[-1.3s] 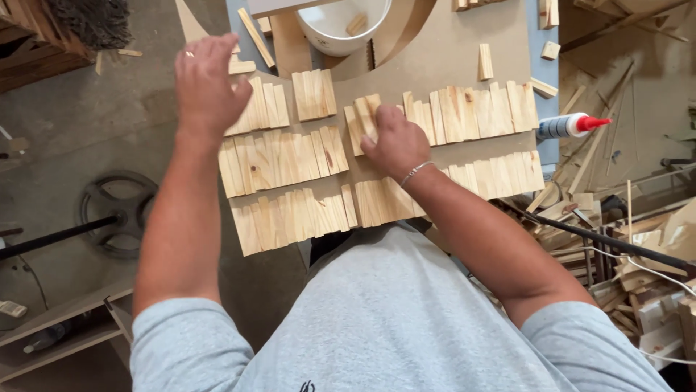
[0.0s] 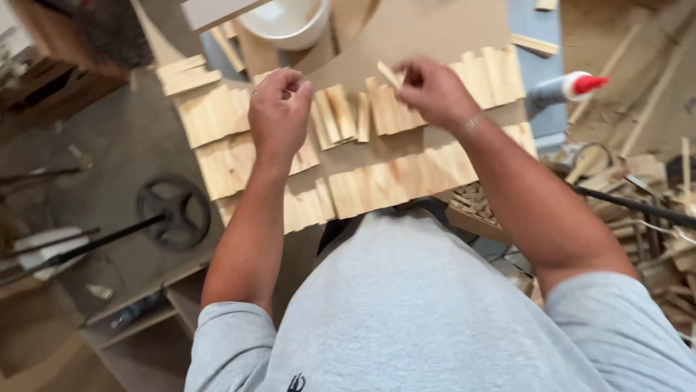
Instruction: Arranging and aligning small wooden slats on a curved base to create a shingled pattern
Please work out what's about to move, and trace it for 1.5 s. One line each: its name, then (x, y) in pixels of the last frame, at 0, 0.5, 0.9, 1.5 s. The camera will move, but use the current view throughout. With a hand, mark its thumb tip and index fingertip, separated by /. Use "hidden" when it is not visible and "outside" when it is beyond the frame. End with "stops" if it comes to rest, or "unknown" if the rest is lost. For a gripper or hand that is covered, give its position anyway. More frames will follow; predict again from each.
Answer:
small pale wooden slat: (389, 75) (323, 198) hidden hidden
left hand: (305, 85)/(301, 79) (272, 182)/(274, 178) (254, 197)/(255, 192) (346, 174)/(337, 146)
right hand: (401, 94)/(393, 75) (326, 210)/(330, 201) (294, 222)/(309, 201) (502, 98)/(519, 89)

